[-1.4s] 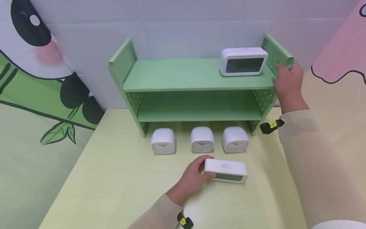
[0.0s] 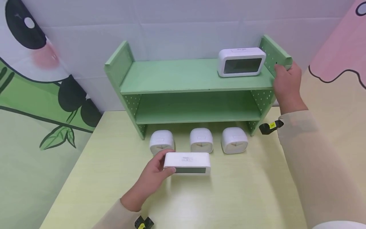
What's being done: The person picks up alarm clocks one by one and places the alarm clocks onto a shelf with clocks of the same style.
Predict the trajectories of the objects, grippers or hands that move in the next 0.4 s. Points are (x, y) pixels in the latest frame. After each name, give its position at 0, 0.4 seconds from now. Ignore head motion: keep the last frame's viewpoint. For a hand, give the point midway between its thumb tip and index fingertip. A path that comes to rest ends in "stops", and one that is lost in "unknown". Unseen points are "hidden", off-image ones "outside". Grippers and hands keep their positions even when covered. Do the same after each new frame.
off-white rectangular digital clock: (187, 163) (167, 153)
left hand: (170, 160) (149, 151)

